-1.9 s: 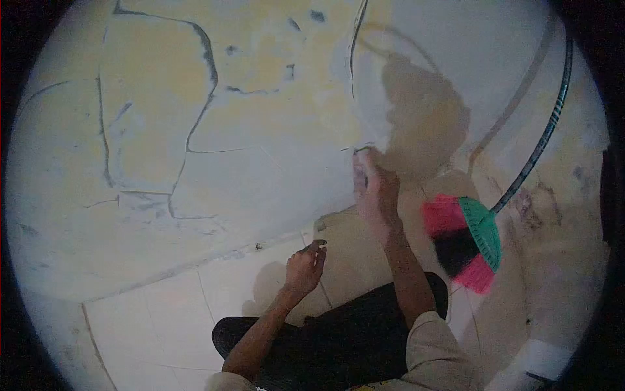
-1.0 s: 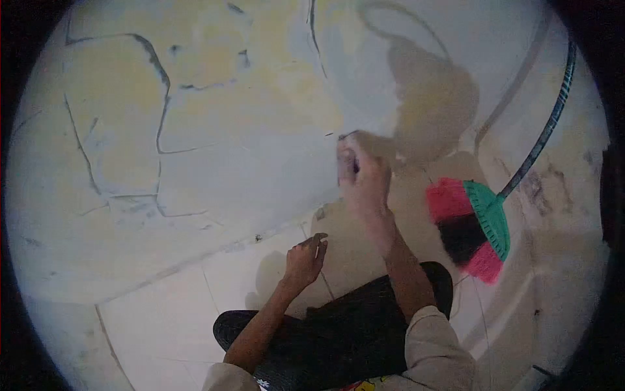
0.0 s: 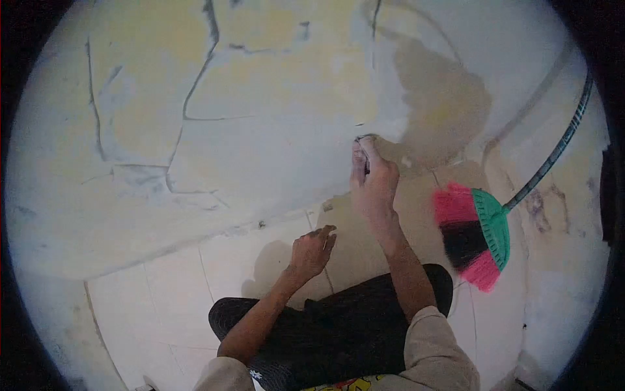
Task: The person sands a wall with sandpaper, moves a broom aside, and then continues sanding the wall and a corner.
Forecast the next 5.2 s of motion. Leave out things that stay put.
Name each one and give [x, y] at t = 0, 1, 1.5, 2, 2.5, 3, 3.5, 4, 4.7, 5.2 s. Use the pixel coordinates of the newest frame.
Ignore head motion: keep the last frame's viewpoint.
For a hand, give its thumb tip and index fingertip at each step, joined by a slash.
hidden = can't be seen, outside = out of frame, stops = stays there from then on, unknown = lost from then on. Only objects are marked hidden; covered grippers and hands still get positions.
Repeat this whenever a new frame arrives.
folded sandpaper: [359, 160] [349, 170] [347, 172] [358, 164] [358, 162] [359, 162] [360, 160] [361, 162] [360, 163] [369, 160]

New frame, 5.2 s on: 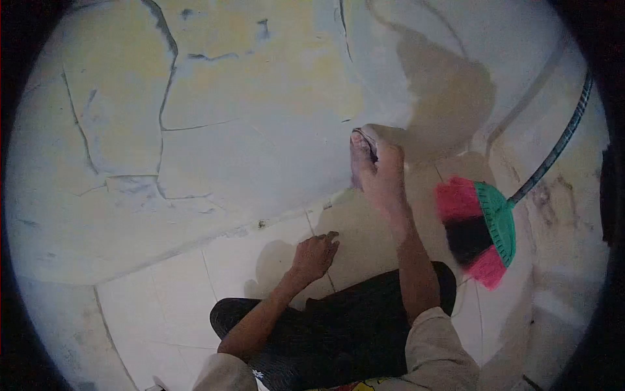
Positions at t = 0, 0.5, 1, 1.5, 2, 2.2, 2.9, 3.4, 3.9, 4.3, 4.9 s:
folded sandpaper: [361, 156] [342, 165] [361, 154] [393, 145] [364, 155] [340, 171] [347, 166] [356, 160] [376, 152] [355, 161] [363, 158]
right hand: [357, 134]/[359, 147] [340, 145]/[342, 150] [360, 131]/[362, 136] [390, 118]/[389, 122] [359, 142]/[362, 142] [328, 158]/[334, 159] [335, 158]/[338, 150] [355, 143]/[358, 146] [386, 126]/[378, 132] [359, 143]/[356, 148] [362, 140]/[361, 143]

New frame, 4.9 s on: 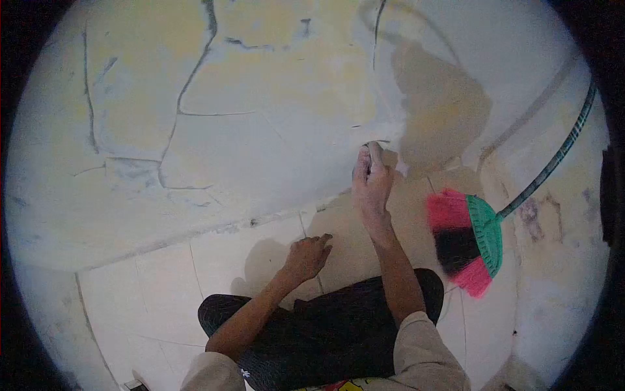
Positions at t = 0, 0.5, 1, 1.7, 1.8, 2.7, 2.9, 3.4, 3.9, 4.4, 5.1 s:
folded sandpaper: [363, 164] [363, 164] [365, 164] [361, 165] [358, 166] [379, 171] [351, 181] [360, 175] [384, 164] [384, 165] [362, 172]
right hand: [364, 146]/[362, 149] [371, 146]/[366, 154] [376, 145]/[370, 153] [371, 144]/[366, 160] [371, 144]/[366, 157] [378, 160]/[379, 160] [349, 173]/[355, 166] [353, 170]/[355, 164] [381, 154]/[381, 156] [379, 155]/[381, 160] [349, 168]/[354, 163]

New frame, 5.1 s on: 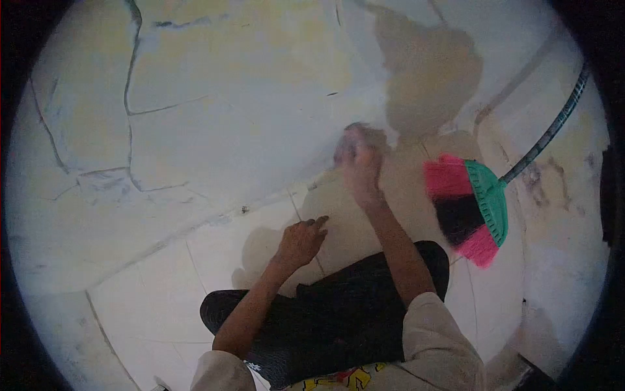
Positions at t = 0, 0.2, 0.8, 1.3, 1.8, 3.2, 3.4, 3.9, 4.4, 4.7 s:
folded sandpaper: [350, 145] [372, 134] [367, 136] [375, 133] [353, 144] [354, 144] [363, 140] [366, 137] [360, 142] [357, 145]
right hand: [335, 141]/[340, 135] [372, 121]/[369, 122] [375, 124]/[379, 125] [386, 112]/[380, 126] [359, 123]/[356, 124] [356, 127]/[354, 127] [367, 121]/[362, 131] [377, 114]/[368, 122] [364, 120]/[360, 134] [363, 122]/[358, 130]

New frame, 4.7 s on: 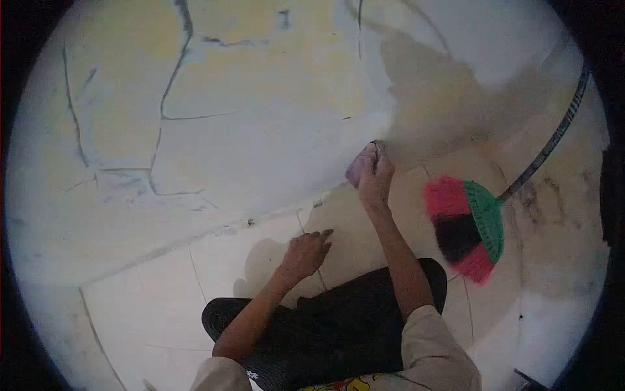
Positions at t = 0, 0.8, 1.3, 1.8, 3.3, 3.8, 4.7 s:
folded sandpaper: [362, 165] [363, 164] [414, 154] [352, 260] [341, 228] stops
left hand: [328, 241]/[329, 226] [331, 244]/[332, 231] [324, 240]/[325, 226] [359, 295]/[345, 258] [328, 244]/[323, 217] stops
right hand: [369, 143]/[364, 151] [375, 141]/[368, 152] [426, 137]/[412, 139] [351, 242]/[354, 239] [351, 228]/[360, 216] stops

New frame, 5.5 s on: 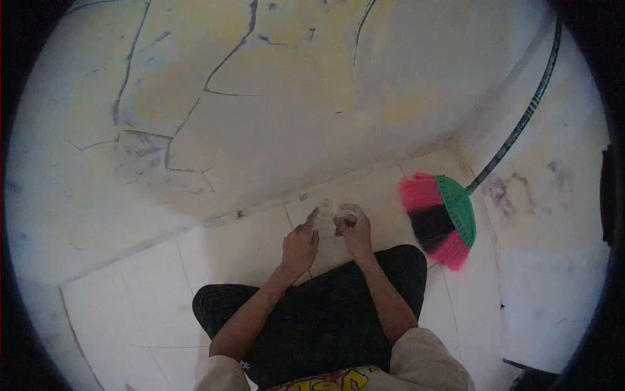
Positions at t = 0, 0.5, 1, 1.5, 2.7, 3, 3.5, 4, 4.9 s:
folded sandpaper: [329, 217] [328, 217] [328, 217] [328, 218] [329, 217] [327, 217] [327, 216] [326, 216] [305, 156]
left hand: [316, 231]/[314, 207] [316, 234]/[314, 207] [318, 232]/[315, 205] [316, 232]/[318, 211] [318, 233]/[319, 214] [317, 233]/[318, 215] [317, 232]/[319, 216] [321, 234]/[319, 212] [305, 177]/[316, 151]
right hand: [335, 216]/[341, 206] [335, 216]/[341, 206] [335, 217]/[342, 207] [335, 216]/[342, 206] [334, 216]/[341, 206] [335, 216]/[341, 207] [335, 216]/[342, 208] [336, 216]/[344, 206] [334, 199]/[340, 190]

